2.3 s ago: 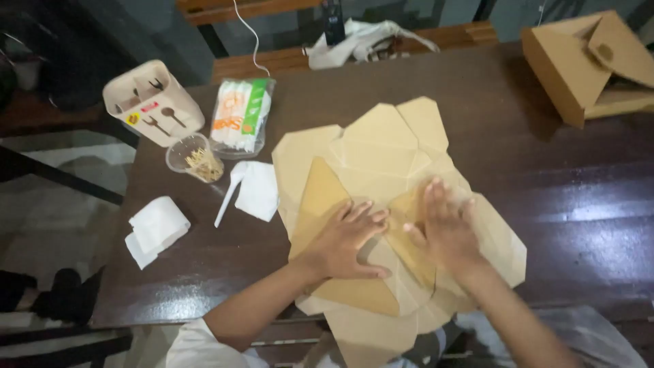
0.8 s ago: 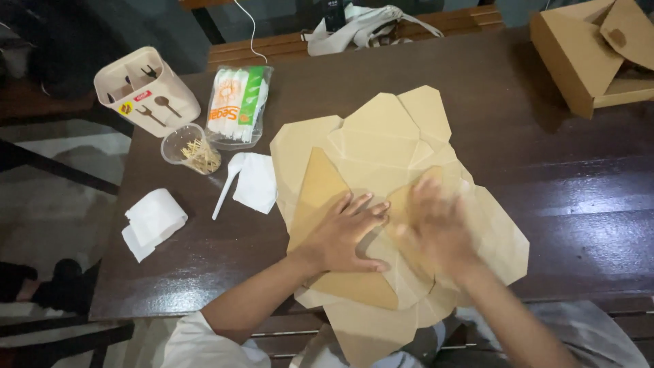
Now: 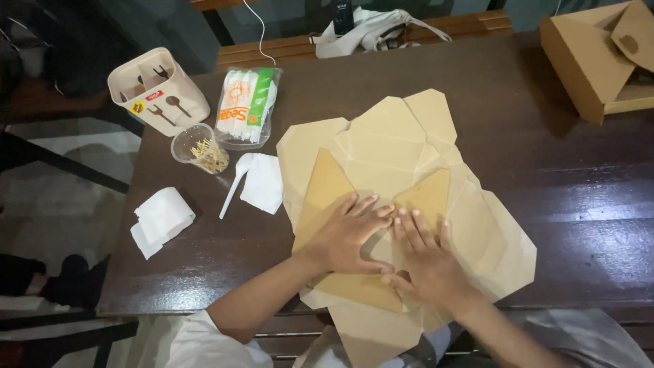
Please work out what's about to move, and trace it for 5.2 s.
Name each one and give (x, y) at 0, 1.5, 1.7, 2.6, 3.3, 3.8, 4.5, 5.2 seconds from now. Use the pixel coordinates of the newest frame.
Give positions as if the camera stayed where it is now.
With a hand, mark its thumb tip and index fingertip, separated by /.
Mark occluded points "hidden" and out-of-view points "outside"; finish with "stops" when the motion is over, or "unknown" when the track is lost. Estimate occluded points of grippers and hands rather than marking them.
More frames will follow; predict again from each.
right hand: (382, 277)/(396, 221) (415, 229)/(437, 188) (388, 272)/(404, 221) (392, 256)/(414, 209) (383, 270)/(406, 217) (413, 233)/(438, 188) (399, 246)/(427, 199) (401, 245)/(411, 206)

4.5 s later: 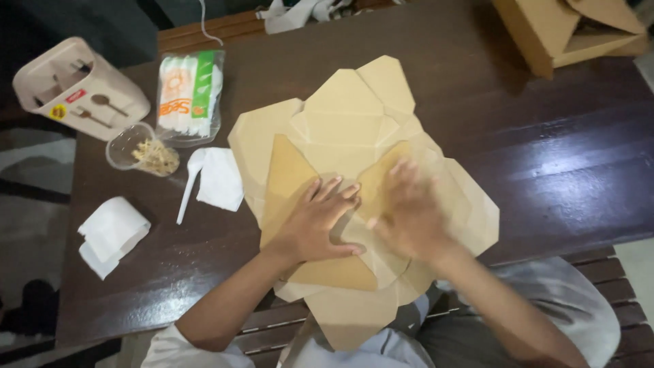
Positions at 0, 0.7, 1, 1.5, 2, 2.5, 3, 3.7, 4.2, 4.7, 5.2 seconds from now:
right hand: (369, 224)/(392, 173) (371, 223)/(376, 183) (380, 214)/(387, 174) (381, 211)/(383, 175) (364, 238)/(363, 202) (395, 196)/(396, 166) (366, 242)/(366, 197) (377, 214)/(390, 179) (359, 248)/(370, 195) (385, 215)/(399, 178) (351, 257)/(368, 195)

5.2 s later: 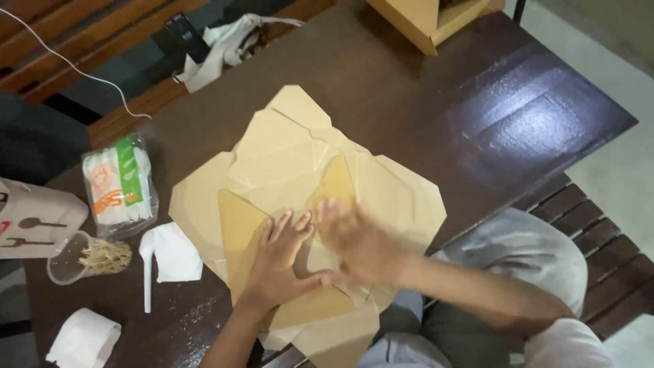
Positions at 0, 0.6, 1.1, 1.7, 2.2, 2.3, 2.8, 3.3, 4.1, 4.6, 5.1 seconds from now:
right hand: (319, 283)/(316, 218) (338, 249)/(329, 198) (334, 233)/(333, 185) (330, 247)/(328, 201) (342, 280)/(320, 229) (338, 257)/(325, 212) (345, 251)/(334, 202) (335, 242)/(331, 199) (344, 249)/(327, 211) (342, 229)/(339, 183) (325, 274)/(325, 217)

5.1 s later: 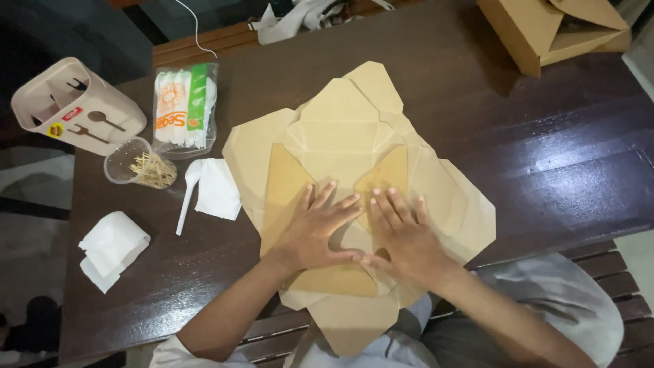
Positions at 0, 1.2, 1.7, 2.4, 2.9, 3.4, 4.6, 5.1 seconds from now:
right hand: (357, 257)/(371, 203) (371, 236)/(389, 185) (363, 258)/(369, 204) (382, 222)/(398, 171) (349, 297)/(357, 223) (373, 224)/(392, 175) (371, 249)/(373, 197) (375, 242)/(379, 190)

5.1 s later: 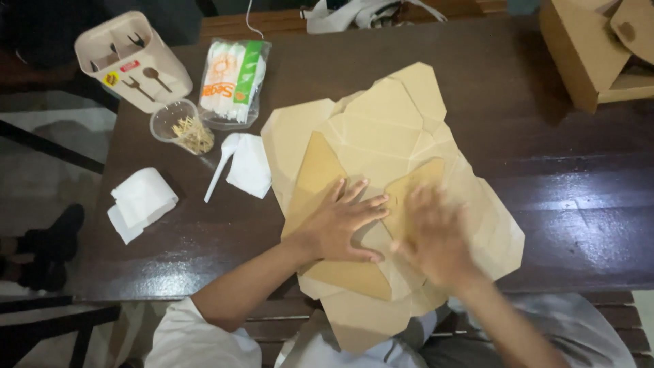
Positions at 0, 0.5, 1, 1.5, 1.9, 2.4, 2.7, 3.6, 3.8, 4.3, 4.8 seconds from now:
right hand: (395, 246)/(411, 195) (398, 241)/(411, 198) (399, 242)/(419, 194) (399, 238)/(415, 193) (412, 225)/(431, 181) (384, 265)/(397, 211) (383, 262)/(399, 207) (396, 247)/(410, 198) (408, 234)/(422, 189) (387, 262)/(400, 207) (406, 226)/(424, 183)

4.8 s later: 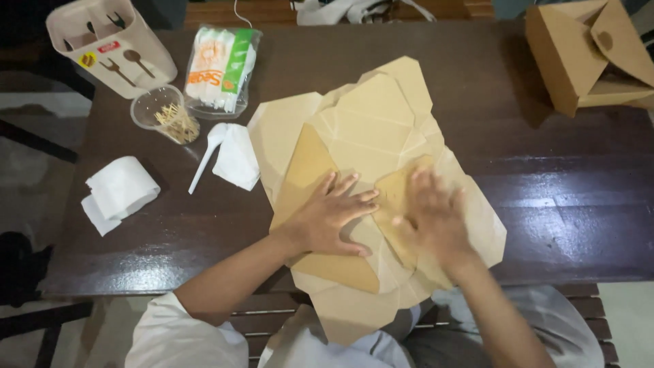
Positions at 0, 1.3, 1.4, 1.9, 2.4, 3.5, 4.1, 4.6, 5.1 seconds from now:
left hand: (367, 257)/(377, 206) (368, 257)/(382, 206) (367, 259)/(383, 207) (370, 259)/(378, 208) (370, 256)/(379, 208) (427, 195)/(437, 153) (425, 177)/(435, 152) (425, 175)/(435, 152) (424, 182)/(434, 151)
right hand: (395, 221)/(414, 178) (398, 216)/(419, 176) (381, 243)/(395, 194) (397, 225)/(412, 185) (394, 240)/(406, 193) (399, 253)/(423, 208) (406, 241)/(428, 208) (406, 239)/(423, 209) (406, 238)/(424, 212)

